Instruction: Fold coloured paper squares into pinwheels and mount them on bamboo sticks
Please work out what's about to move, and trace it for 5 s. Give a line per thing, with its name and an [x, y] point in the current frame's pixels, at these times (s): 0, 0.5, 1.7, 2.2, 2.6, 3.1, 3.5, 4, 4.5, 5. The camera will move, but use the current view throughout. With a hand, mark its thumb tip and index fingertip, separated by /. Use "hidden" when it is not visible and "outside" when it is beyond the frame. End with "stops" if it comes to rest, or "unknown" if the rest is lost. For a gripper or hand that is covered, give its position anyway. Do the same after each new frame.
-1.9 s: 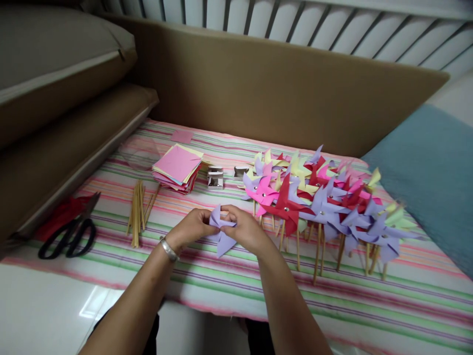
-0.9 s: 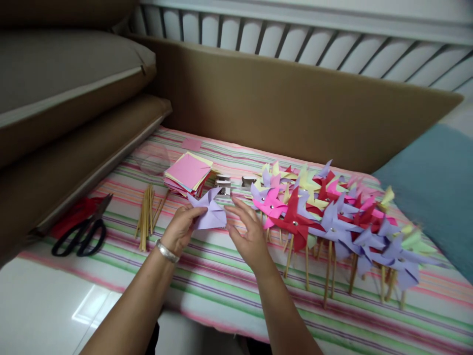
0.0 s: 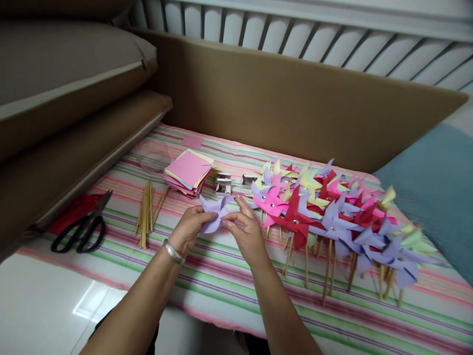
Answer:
purple paper pinwheel: [217, 213] [219, 217] [220, 217] [220, 219] [221, 219] [199, 202] [200, 204] [199, 202] [202, 204] [214, 209]
left hand: [222, 215]/[221, 213] [226, 217]/[223, 214] [227, 219]/[225, 217] [226, 220]/[225, 219] [228, 220]/[226, 218] [204, 203]/[201, 201] [202, 204]/[201, 202] [203, 202]/[201, 201] [205, 205]/[203, 204] [219, 209]/[217, 207]
right hand: [225, 220]/[222, 220] [227, 218]/[224, 219] [226, 222]/[225, 221] [227, 221]/[224, 221] [228, 221]/[226, 221] [232, 219]/[227, 216] [226, 223]/[221, 224] [233, 223]/[225, 222] [229, 222]/[222, 223] [234, 216]/[229, 214]

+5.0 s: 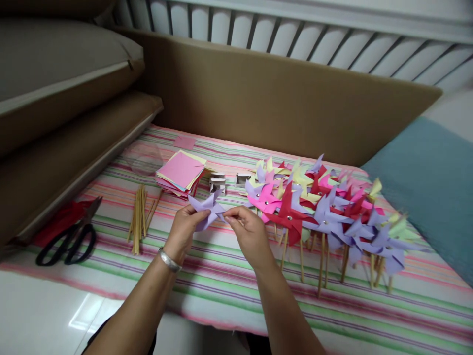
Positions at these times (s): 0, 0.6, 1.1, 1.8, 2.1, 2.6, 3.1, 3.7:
purple paper pinwheel: [208, 210] [216, 214] [215, 215] stops
left hand: [213, 210]/[211, 208] [223, 215]/[222, 212] [223, 217]/[223, 213] stops

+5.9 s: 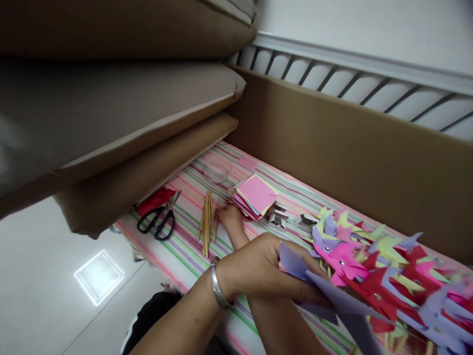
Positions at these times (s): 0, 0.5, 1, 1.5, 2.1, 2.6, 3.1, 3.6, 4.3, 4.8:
purple paper pinwheel: [336, 296] [339, 305] [387, 346] [366, 298] [326, 277] [338, 291] [297, 225] [303, 247] [343, 290] [341, 285]
bamboo stick: [217, 219] [297, 228] [392, 267] [380, 262] [412, 283] [422, 283] [279, 259] [299, 260] [342, 261] [346, 260]
small metal pin: hidden hidden hidden hidden [333, 289] [351, 307] hidden hidden hidden hidden
left hand: [347, 326]/[334, 295] [354, 323]/[346, 309] outside/[383, 338] [374, 299]/[368, 299] [333, 281]/[326, 279] [347, 296]/[339, 294] [306, 234]/[298, 229] [309, 253]/[308, 248] [333, 281]/[342, 285] [326, 265]/[348, 272]
right hand: [217, 207]/[219, 213] [286, 241]/[287, 243] [374, 264]/[365, 265] [370, 267]/[361, 262] [413, 278]/[436, 275] [426, 282]/[450, 279] [293, 257]/[294, 251] [282, 257]/[276, 255] [338, 262]/[328, 256] [342, 264]/[334, 260]

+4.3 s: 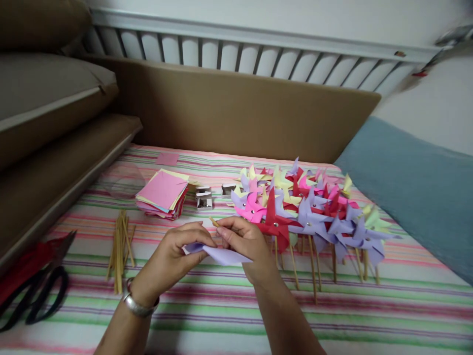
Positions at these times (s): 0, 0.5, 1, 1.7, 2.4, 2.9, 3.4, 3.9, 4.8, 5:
purple paper pinwheel: [220, 254] [214, 252] [216, 252] [213, 249] [209, 244] [207, 247] stops
bamboo stick: [217, 227] [213, 227] [212, 230] [210, 232] [210, 233] [207, 234] [205, 234] [200, 234] stops
left hand: [212, 251]/[218, 250] [202, 240]/[213, 238] [204, 242]/[211, 240] [201, 238]/[207, 239] [200, 236]/[203, 235] [200, 236]/[202, 238] [202, 238]/[198, 240] [199, 238]/[195, 242] stops
right hand: [217, 228]/[214, 226] [215, 231]/[212, 229] [214, 233]/[211, 234] [212, 234]/[207, 233] [212, 238]/[204, 228] [211, 234]/[203, 231] [210, 236]/[201, 232] [215, 243]/[200, 234] [212, 243]/[198, 234] [209, 241]/[200, 235]

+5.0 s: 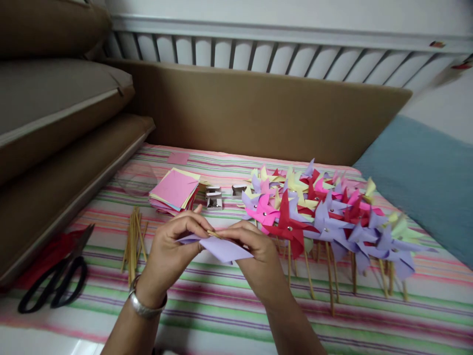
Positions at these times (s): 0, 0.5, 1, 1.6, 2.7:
bamboo stick: [214, 234] [214, 236] [214, 236] [212, 232] outside
right hand: [222, 242]/[214, 235] [222, 241]/[213, 238] [221, 242]/[213, 236] [226, 244]/[210, 234] outside

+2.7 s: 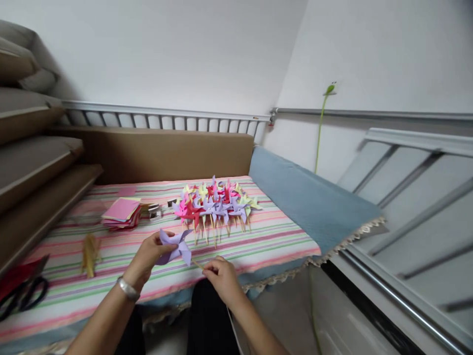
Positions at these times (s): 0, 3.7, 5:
purple paper pinwheel: [176, 247] [247, 206] [247, 206]
left hand: [180, 244]/[174, 235] [130, 249]/[153, 248] [16, 260]/[61, 263]
right hand: [204, 271]/[201, 272] [142, 242]/[139, 244] [123, 219]/[121, 216]

